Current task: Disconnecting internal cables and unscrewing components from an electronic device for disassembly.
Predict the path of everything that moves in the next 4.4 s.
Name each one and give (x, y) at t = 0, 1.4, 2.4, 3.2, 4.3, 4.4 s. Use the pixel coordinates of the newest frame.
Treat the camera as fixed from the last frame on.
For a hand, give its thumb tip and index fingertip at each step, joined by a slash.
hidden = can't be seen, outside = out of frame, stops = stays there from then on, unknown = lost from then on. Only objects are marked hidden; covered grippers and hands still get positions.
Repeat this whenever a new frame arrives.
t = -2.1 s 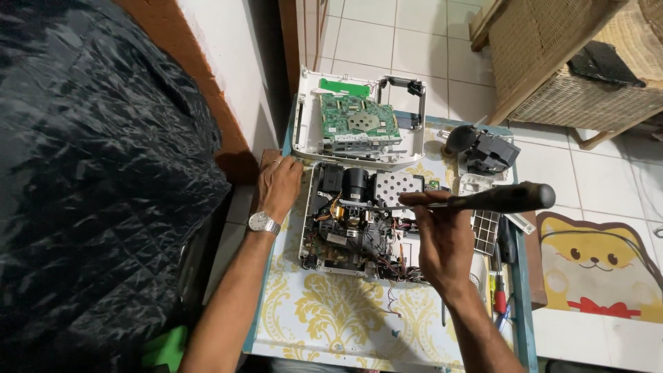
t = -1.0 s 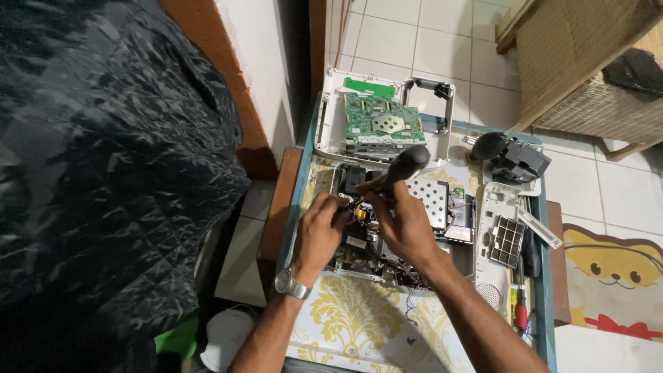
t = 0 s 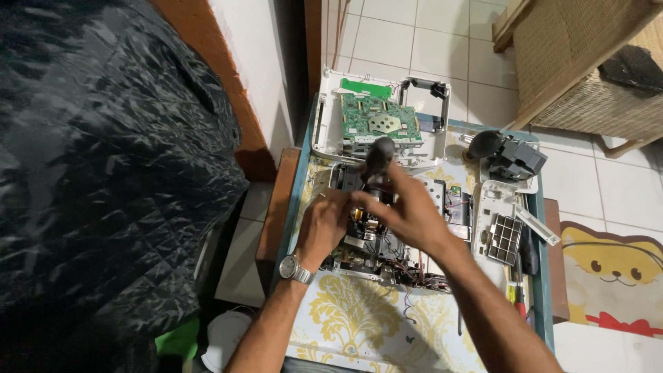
left hand: (338, 203)/(349, 202) (363, 191)/(364, 190) (359, 191)/(362, 194) (365, 188)/(367, 190) (353, 202)/(352, 201) (352, 201)/(351, 199)
right hand: (359, 196)/(362, 176) (371, 175)/(377, 170) (362, 171)/(371, 165) (372, 162)/(380, 150) (369, 180)/(361, 158) (370, 175)/(362, 153)

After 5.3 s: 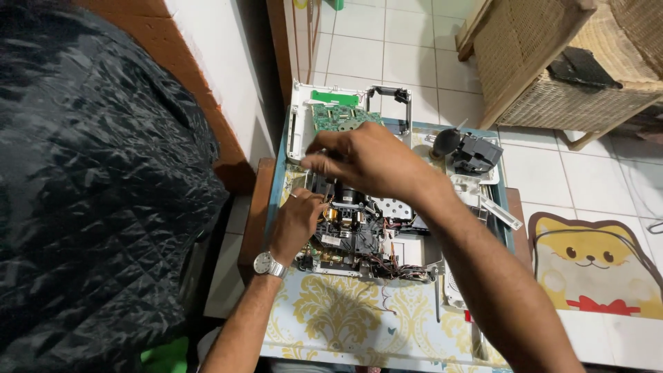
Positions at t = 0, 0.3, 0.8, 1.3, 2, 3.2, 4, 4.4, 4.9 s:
long black-handled screwdriver: (330, 182) (334, 177) (333, 172) (336, 173) (366, 159) (399, 180) (408, 179) stops
open projector chassis with lens: (371, 226) (371, 226) (371, 226) (371, 226) (371, 226) (367, 220) (368, 221) (375, 238) (373, 242)
left hand: (327, 207)/(323, 204) (328, 201)/(322, 205) (325, 199)/(322, 201) (297, 192)/(302, 193) (306, 185)/(307, 187) (300, 181)/(296, 170) (302, 199)/(307, 202) (311, 230)/(315, 227) (303, 207)/(311, 190)
right hand: (304, 165)/(310, 164) (328, 161)/(342, 159) (323, 162)/(324, 150) (333, 168)/(337, 146) (378, 133)/(395, 109) (421, 159)/(441, 136) (446, 155)/(464, 142) stops

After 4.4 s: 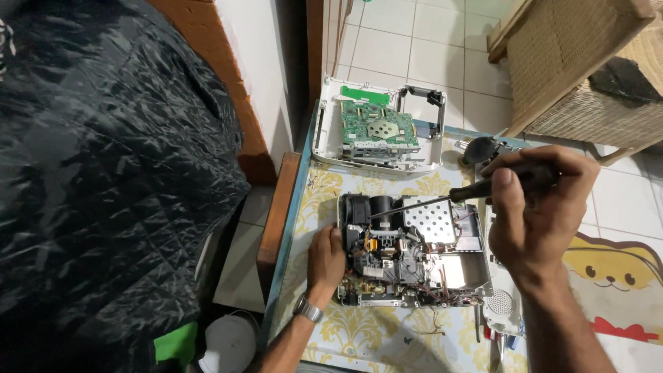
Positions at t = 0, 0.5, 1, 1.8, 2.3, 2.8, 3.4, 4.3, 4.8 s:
long black-handled screwdriver: (458, 194) (458, 190) (463, 196) (407, 224) (406, 229) (382, 232) (390, 186) (390, 191) (390, 192)
left hand: (334, 231)/(338, 227) (325, 205)/(334, 188) (325, 174)/(325, 181) (356, 243)/(332, 224) (349, 212)/(336, 219) (348, 213)/(341, 222) (361, 185)/(352, 195) (366, 219)/(369, 218) (390, 197)/(381, 201)
right hand: (508, 171)/(533, 160) (505, 168)/(528, 159) (506, 177)/(529, 164) (412, 215)/(423, 198) (410, 233)/(416, 217) (383, 238)/(377, 224) (379, 193)/(382, 193) (393, 207)/(379, 211) (415, 191)/(389, 165)

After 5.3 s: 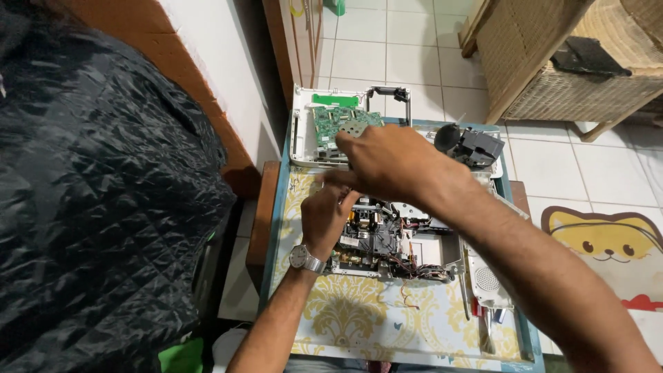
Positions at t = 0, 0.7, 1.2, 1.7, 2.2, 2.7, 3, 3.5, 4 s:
long black-handled screwdriver: (347, 182) (340, 182) (341, 170) (334, 171) (348, 180) (368, 168) (394, 158) (442, 160) (442, 178)
left hand: (358, 188)/(348, 207) (350, 193)/(350, 192) (351, 188)/(338, 198) (337, 209)/(338, 208) (334, 206)/(335, 199) (329, 208)/(339, 193) (324, 205)/(335, 193) (302, 180)/(298, 177) (304, 183)/(305, 178)
right hand: (337, 177)/(346, 157) (337, 166)/(322, 150) (338, 188)/(344, 180) (342, 184)/(333, 181) (343, 197)/(334, 187) (358, 186)/(353, 138) (376, 179)/(381, 134) (422, 175)/(432, 139) (421, 191)/(422, 167)

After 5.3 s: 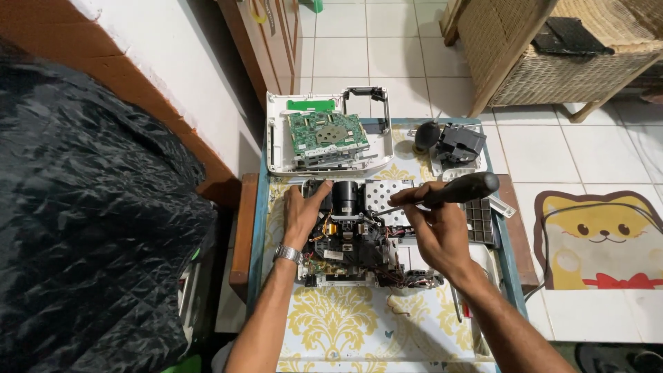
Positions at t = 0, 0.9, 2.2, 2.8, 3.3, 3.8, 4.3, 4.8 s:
long black-handled screwdriver: (430, 199) (412, 228) (408, 223) (385, 191) (378, 188) (378, 194) (368, 194) (345, 199)
left hand: (333, 182)/(300, 188) (330, 188)/(302, 189) (327, 185)/(304, 192) (326, 181)/(302, 192) (342, 174)/(325, 157) (380, 186)/(408, 163) (375, 191)/(389, 165) (361, 187)/(342, 169)
right hand: (408, 207)/(409, 199) (391, 230)/(397, 227) (391, 227)/(395, 224) (379, 211)/(372, 209) (375, 211)/(363, 196) (373, 209)/(371, 197) (371, 231)/(372, 209) (363, 220)/(368, 185)

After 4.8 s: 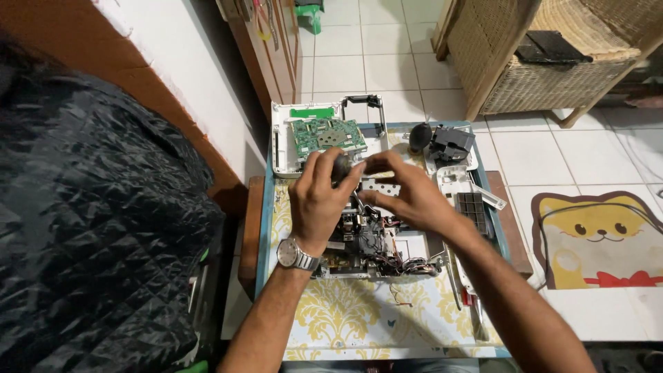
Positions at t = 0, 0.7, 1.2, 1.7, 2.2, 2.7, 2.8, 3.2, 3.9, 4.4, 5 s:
long black-handled screwdriver: (345, 178) (386, 171) (380, 179) (374, 180) (383, 185) (399, 178) (400, 179) (397, 181) (375, 180) (380, 178) (372, 191)
left hand: (359, 167)/(341, 151) (388, 167)/(410, 132) (420, 183)/(386, 146) (388, 191)/(371, 186) (396, 192)/(373, 197) (349, 200)/(343, 205) (341, 202)/(341, 207) (348, 212)/(351, 208) (361, 196)/(363, 185) (387, 184)/(387, 176) (384, 193)/(376, 192)
right hand: (362, 196)/(365, 166) (383, 177)/(368, 175) (374, 203)/(379, 211) (367, 204)/(371, 201) (370, 202)/(370, 204) (382, 201)/(374, 175) (383, 200)/(375, 175) (380, 203)/(370, 184) (370, 204)/(370, 198) (378, 202)/(374, 195) (380, 212)/(375, 209)

